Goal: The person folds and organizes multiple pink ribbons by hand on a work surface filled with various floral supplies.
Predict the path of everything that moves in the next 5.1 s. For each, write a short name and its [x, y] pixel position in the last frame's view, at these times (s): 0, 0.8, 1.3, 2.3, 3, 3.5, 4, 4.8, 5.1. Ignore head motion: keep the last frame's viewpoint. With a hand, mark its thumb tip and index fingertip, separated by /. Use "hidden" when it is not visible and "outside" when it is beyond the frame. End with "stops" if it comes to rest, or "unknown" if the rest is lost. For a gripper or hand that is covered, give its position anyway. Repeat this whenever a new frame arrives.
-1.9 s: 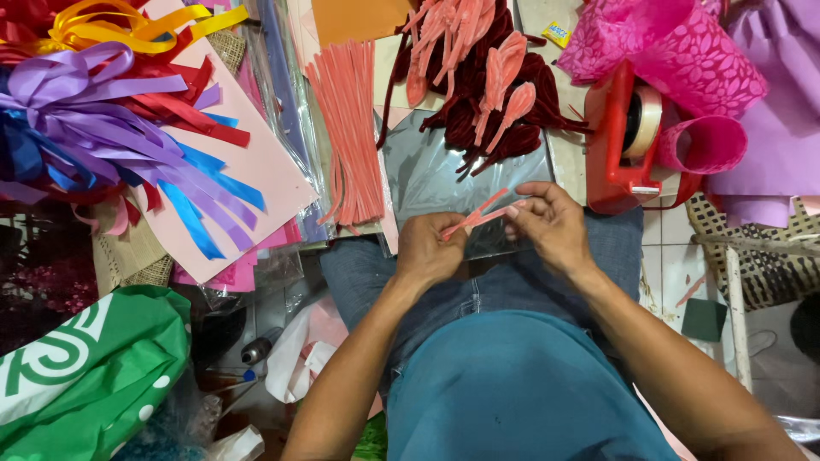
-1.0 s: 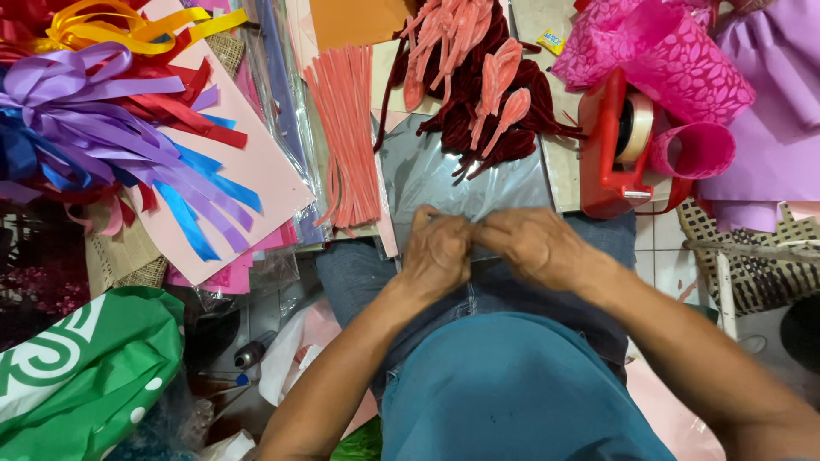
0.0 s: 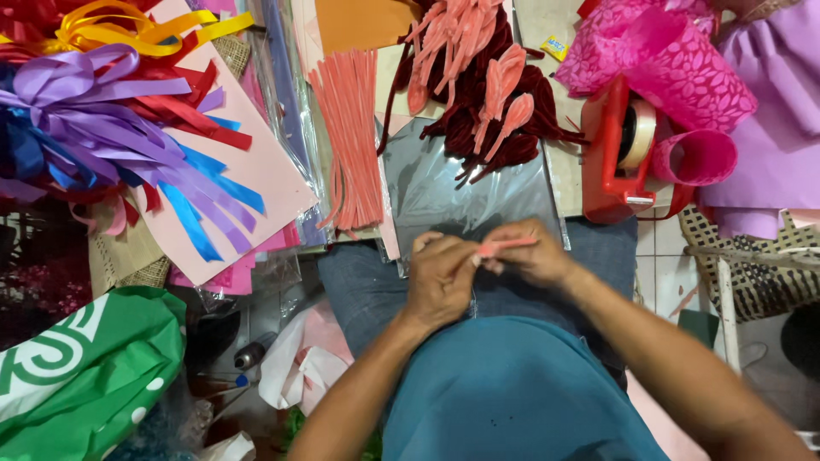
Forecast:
coral pink pipe-cleaner petal: [487, 248] [469, 239] [485, 250] hidden hidden [473, 213] [484, 215] [486, 217] [482, 222]
left hand: [476, 255]/[486, 254] [464, 247]/[468, 241] [476, 255]/[482, 256] [477, 256]/[480, 257] [480, 259]/[484, 265] [481, 226]/[490, 226] [480, 230]/[491, 232] [486, 231]/[487, 258] [482, 235]/[482, 259]
right hand: [486, 251]/[481, 252] [470, 253]/[475, 252] [490, 240]/[490, 252] [484, 248]/[486, 269] [490, 261]/[491, 270] [484, 236]/[479, 246] [486, 218]/[487, 209] [489, 201]/[489, 205] [487, 208]/[486, 205]

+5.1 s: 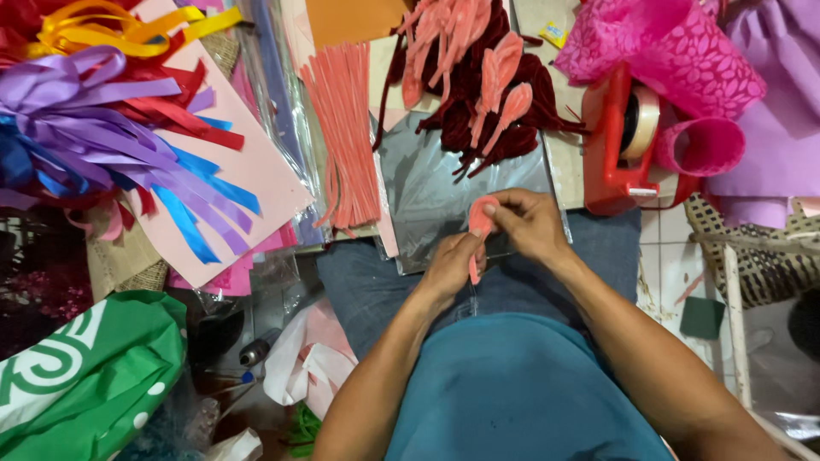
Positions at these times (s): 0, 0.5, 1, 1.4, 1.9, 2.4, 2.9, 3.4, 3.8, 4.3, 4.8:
coral pink pipe-cleaner petal: [480, 220] [476, 225] [476, 228] [482, 234] [485, 235] [486, 229] [498, 229] [477, 226] [488, 227] [474, 221] [473, 228]
left hand: [480, 234]/[481, 258] [476, 237]/[487, 255] [477, 244]/[478, 247] [470, 234]/[473, 239] [484, 230]/[486, 241] [496, 240]/[491, 240] [500, 251]/[496, 248] [471, 239]/[475, 250] [486, 248]/[489, 253] [473, 218]/[464, 205] [466, 222]/[467, 211]
right hand: [485, 206]/[484, 203] [484, 222]/[481, 206] [487, 228]/[488, 220] [482, 225]/[486, 229] [478, 225]/[482, 228] [486, 206]/[486, 206] [497, 202]/[496, 212] [483, 218]/[483, 211] [497, 201]/[492, 211] [476, 226]/[475, 242] [477, 232]/[472, 243]

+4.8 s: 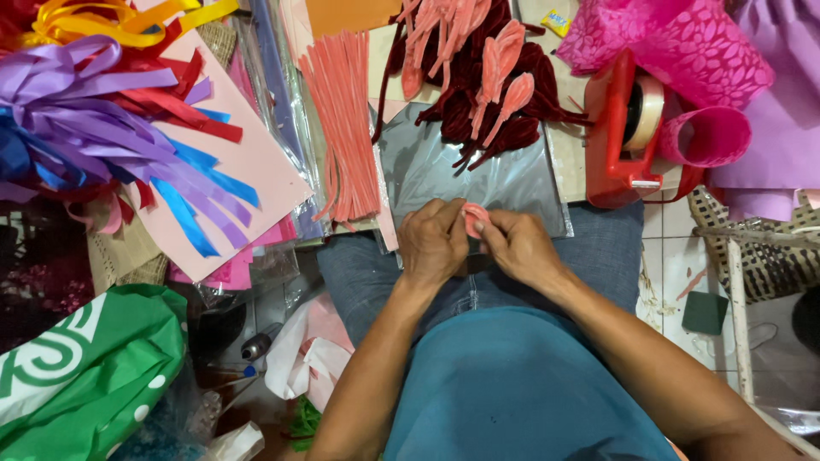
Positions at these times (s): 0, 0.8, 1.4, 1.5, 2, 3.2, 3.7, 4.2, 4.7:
coral pink pipe-cleaner petal: [473, 220] [472, 237] [476, 239] [479, 240] [480, 235] [484, 235] stops
left hand: [465, 214]/[466, 203] [476, 222]/[477, 210] [473, 225]/[477, 216] [470, 228]/[476, 220] [482, 219]/[475, 204] [483, 215]/[480, 200] [480, 217]/[468, 196] [480, 219]/[465, 200] [479, 223]/[467, 206]
right hand: [476, 225]/[472, 235] [481, 225]/[477, 223] [483, 232]/[481, 228] [487, 231]/[486, 230] [487, 227]/[483, 225] [474, 239]/[478, 233] [476, 231]/[483, 225] [482, 233]/[482, 225] [484, 239]/[482, 229]

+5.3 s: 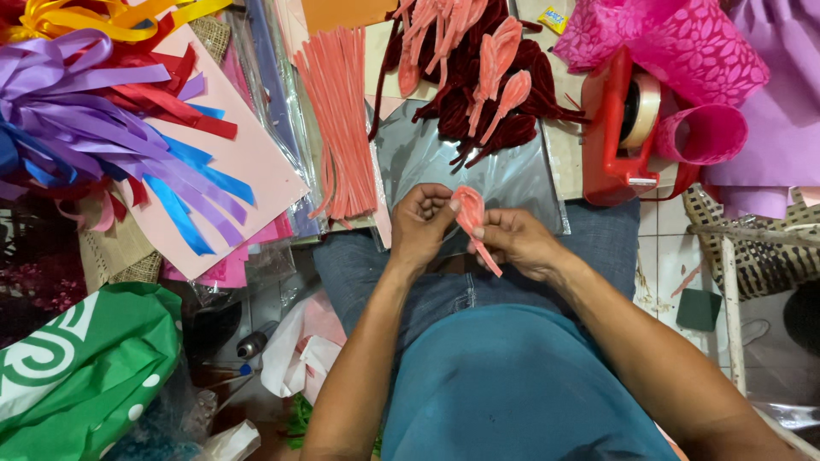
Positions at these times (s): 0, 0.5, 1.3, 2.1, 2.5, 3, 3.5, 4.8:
left hand: [459, 201]/[449, 190] [461, 189]/[463, 192] [465, 202]/[461, 195] [476, 210]/[478, 198] [481, 215]/[484, 193] [474, 213]/[481, 197] [480, 213]/[474, 200] [480, 223]/[478, 221]
right hand: [469, 231]/[472, 232] [473, 232]/[469, 233] [473, 227]/[469, 229] [480, 218]/[479, 214] [482, 224]/[482, 219] [481, 223]/[482, 221] [479, 215]/[481, 212] [490, 199]/[492, 199]

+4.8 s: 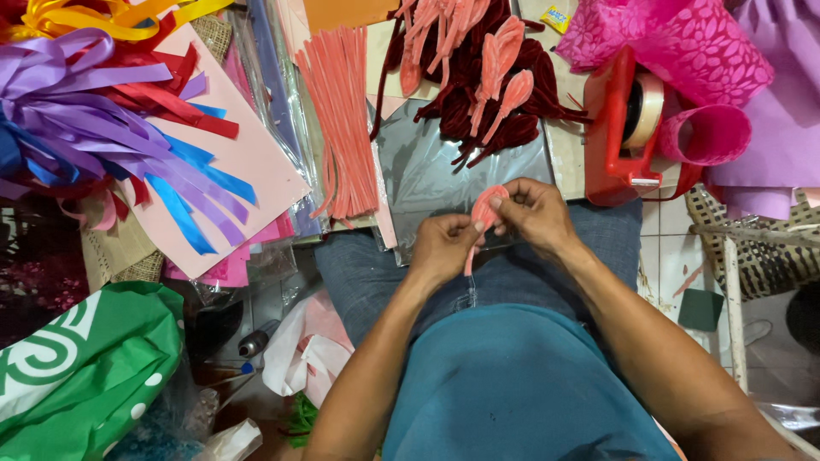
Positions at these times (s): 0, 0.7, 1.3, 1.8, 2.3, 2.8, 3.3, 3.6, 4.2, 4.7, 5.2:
coral pink pipe-cleaner petal: [486, 211] [483, 214] [490, 206] [492, 210] [485, 197] [465, 208] [470, 210] [469, 224] [469, 211] [473, 209] [471, 219]
left hand: [483, 224]/[481, 223] [483, 227]/[487, 248] [475, 220]/[482, 240] [488, 227]/[495, 245] [465, 208]/[465, 223] [455, 188]/[461, 198] [462, 184]/[470, 199] [464, 193]/[467, 208] [477, 208]/[469, 202] [475, 201]/[475, 185] [471, 198]/[475, 188]
right hand: [493, 201]/[494, 200] [485, 195]/[485, 193] [476, 210]/[488, 196] [502, 175]/[493, 205] [485, 204]/[484, 223] [471, 220]/[467, 226] [478, 225]/[472, 235] [472, 239]/[469, 249] [474, 227]/[475, 234] [476, 226]/[477, 233] [480, 215]/[471, 225]

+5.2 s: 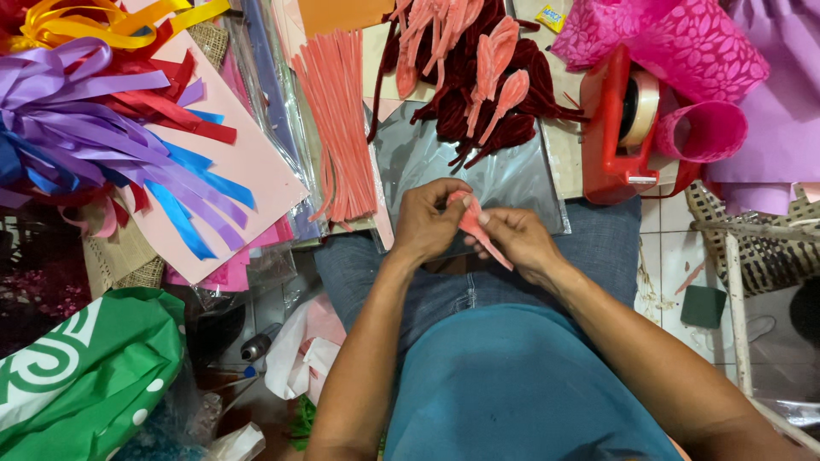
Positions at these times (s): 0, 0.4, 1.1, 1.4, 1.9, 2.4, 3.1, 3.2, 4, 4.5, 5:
coral pink pipe-cleaner petal: [469, 219] [468, 224] [467, 228] [476, 231] [477, 223] [475, 218] [473, 220] [476, 219] [491, 234] [486, 228] [493, 220]
left hand: [468, 198]/[473, 188] [471, 201]/[473, 192] [470, 225]/[474, 207] [476, 226]/[482, 220] [467, 212]/[473, 205] [466, 203]/[472, 195] [471, 197]/[477, 204] [473, 201]/[471, 206] [481, 222]/[478, 228] [478, 213]/[478, 216] [481, 214]/[481, 219]
right hand: [478, 215]/[470, 224] [473, 231]/[468, 233] [482, 231]/[478, 232] [485, 231]/[484, 228] [492, 227]/[489, 227] [486, 226]/[483, 222] [474, 224]/[478, 244] [477, 223]/[479, 242] [487, 235]/[478, 224] [487, 217]/[489, 215] [491, 226]/[481, 216]

